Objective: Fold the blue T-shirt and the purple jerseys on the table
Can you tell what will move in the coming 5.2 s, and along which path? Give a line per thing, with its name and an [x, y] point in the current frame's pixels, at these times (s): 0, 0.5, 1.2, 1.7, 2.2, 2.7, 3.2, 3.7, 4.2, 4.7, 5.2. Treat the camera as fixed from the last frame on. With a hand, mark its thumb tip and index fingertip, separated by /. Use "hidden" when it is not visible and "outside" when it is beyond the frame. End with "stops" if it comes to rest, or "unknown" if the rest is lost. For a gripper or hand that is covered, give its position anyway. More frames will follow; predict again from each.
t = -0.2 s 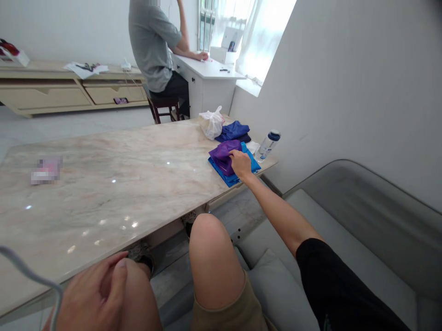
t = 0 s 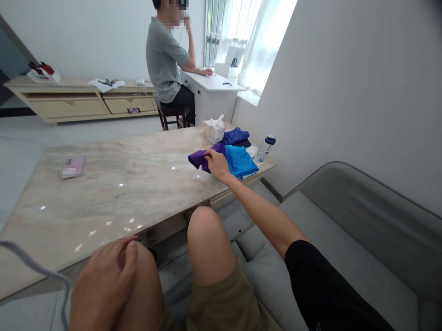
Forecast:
purple jersey with pink stripes: [204, 157] [104, 244] [142, 212] [146, 214] [149, 228] [142, 212] [144, 222] [148, 227] [152, 225] [153, 224] [152, 232]
left hand: [133, 244]/[136, 244] [117, 239]/[106, 226] [121, 206]/[129, 207] [125, 220]/[121, 212] [98, 209]/[103, 214] [115, 210]/[108, 208] [117, 197]/[121, 214] unknown
right hand: [207, 157]/[204, 155] [144, 205]/[129, 209] [137, 205]/[141, 201] [150, 189]/[158, 193] [191, 183]/[190, 184] [145, 211]/[136, 195] [138, 218]/[132, 215] [125, 215]/[135, 215] [130, 209]/[139, 209] [142, 197]/[146, 197] [145, 199]/[151, 196]

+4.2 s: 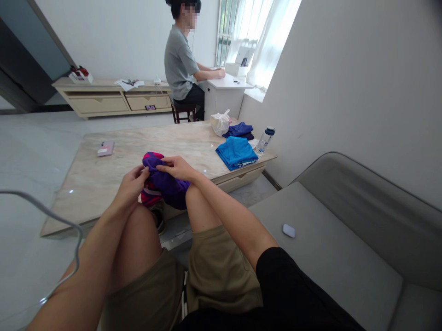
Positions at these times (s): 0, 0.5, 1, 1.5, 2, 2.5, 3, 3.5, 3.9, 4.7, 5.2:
purple jersey with pink stripes: [164, 183] [165, 183] [164, 188] [160, 188] [161, 188] [154, 183] [150, 185] [157, 176] [167, 179] [149, 167] [134, 186]
left hand: [155, 164]/[152, 166] [157, 170]/[148, 171] [148, 165]/[147, 166] [148, 165]/[146, 176] [147, 157]/[145, 165] [139, 179]/[131, 184] [95, 186]/[104, 175] [74, 180]/[82, 178] [78, 162]/[83, 178] outside/[15, 168] outside/[7, 184]
right hand: [150, 167]/[156, 169] [159, 162]/[161, 163] [161, 164]/[165, 163] [158, 167]/[161, 166] [162, 154]/[165, 155] [161, 156]/[159, 155] [188, 155]/[179, 154] [210, 155]/[207, 154] [215, 163]/[212, 163] [214, 127]/[213, 131] [181, 131]/[182, 118]

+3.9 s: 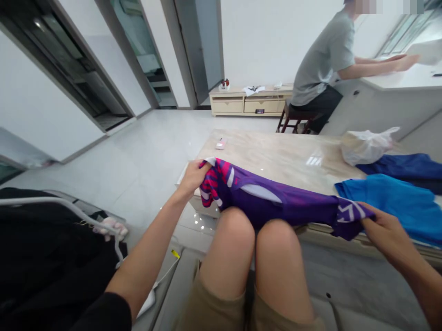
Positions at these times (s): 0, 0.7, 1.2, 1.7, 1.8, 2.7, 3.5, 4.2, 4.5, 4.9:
purple jersey with pink stripes: [269, 202] [265, 188] [246, 202] [230, 217] [233, 213] [232, 220] [260, 206] [261, 179] [259, 185] [257, 186]
left hand: [215, 160]/[211, 171] [188, 143]/[189, 155] [184, 161]/[185, 168] [247, 235]/[246, 231] [240, 238]/[241, 226] [204, 199]/[202, 203] [210, 183]/[216, 180] [221, 144]/[214, 145] [240, 181]/[237, 171] [244, 162]/[239, 154]
right hand: [342, 210]/[336, 207] [398, 167]/[379, 169] [327, 159]/[335, 141] [229, 171]/[232, 179] [225, 161]/[226, 166] [280, 165]/[262, 165] [355, 186]/[345, 178] [343, 150]/[337, 146] [280, 182]/[282, 175] [278, 167]/[286, 161]

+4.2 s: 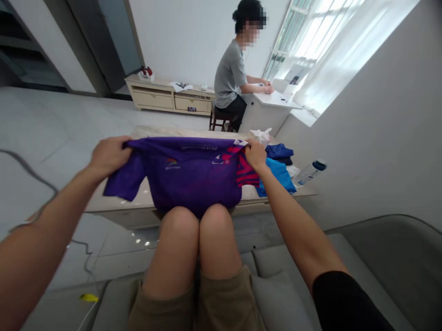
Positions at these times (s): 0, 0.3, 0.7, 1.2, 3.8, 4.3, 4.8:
left hand: [142, 145]/[135, 147] [176, 182]/[172, 173] [181, 163]/[175, 155] [177, 174]/[178, 168] [108, 152]/[145, 154] [190, 150]/[191, 151] [175, 189]/[173, 180]
right hand: [247, 146]/[244, 143] [212, 176]/[214, 170] [213, 163]/[218, 158] [214, 179]/[216, 172] [192, 173]/[190, 173] [212, 152]/[210, 156] [224, 185]/[221, 181]

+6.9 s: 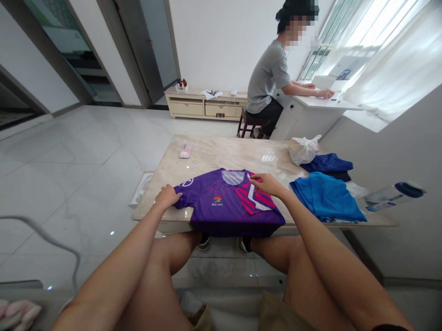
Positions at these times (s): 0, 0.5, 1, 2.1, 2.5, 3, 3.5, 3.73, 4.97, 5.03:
purple jersey with pink stripes: [232, 202] [233, 204] [234, 203] [235, 204] [240, 205] [241, 204] [236, 204] stops
left hand: [181, 194]/[172, 190] [181, 192]/[174, 195] [186, 199]/[178, 198] [196, 173]/[192, 173] [213, 183]/[213, 183] [229, 200]/[227, 191] [217, 222]/[216, 192] [215, 219]/[213, 192] stops
right hand: [250, 182]/[248, 182] [262, 189]/[259, 190] [263, 194]/[262, 198] [260, 195]/[262, 200] [262, 197]/[261, 202] [266, 198]/[263, 200] [257, 199]/[254, 199] [254, 197]/[249, 190] [258, 205]/[253, 196] [258, 205]/[253, 197]

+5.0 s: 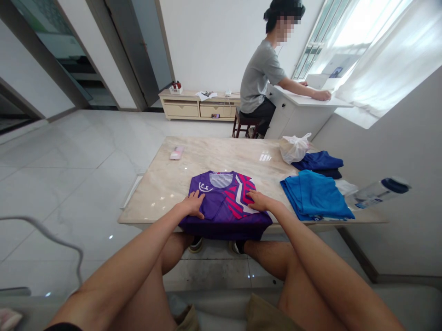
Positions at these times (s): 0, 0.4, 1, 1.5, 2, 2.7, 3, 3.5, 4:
purple jersey with pink stripes: [224, 204] [224, 204] [224, 204] [224, 204] [225, 202] [222, 174] [222, 179] stops
left hand: [202, 220]/[204, 194] [203, 220]/[205, 195] [206, 223]/[202, 216] [217, 291]/[219, 261] [193, 190]/[190, 189] [198, 127]/[192, 132] [194, 170]/[190, 169] [207, 220]/[209, 224] [212, 254]/[217, 246]
right hand: [248, 205]/[244, 197] [248, 205]/[245, 197] [258, 217]/[260, 214] [252, 284]/[252, 253] [258, 193]/[260, 191] [255, 128]/[254, 132] [255, 172]/[254, 171] [251, 211]/[246, 212] [246, 241]/[237, 240]

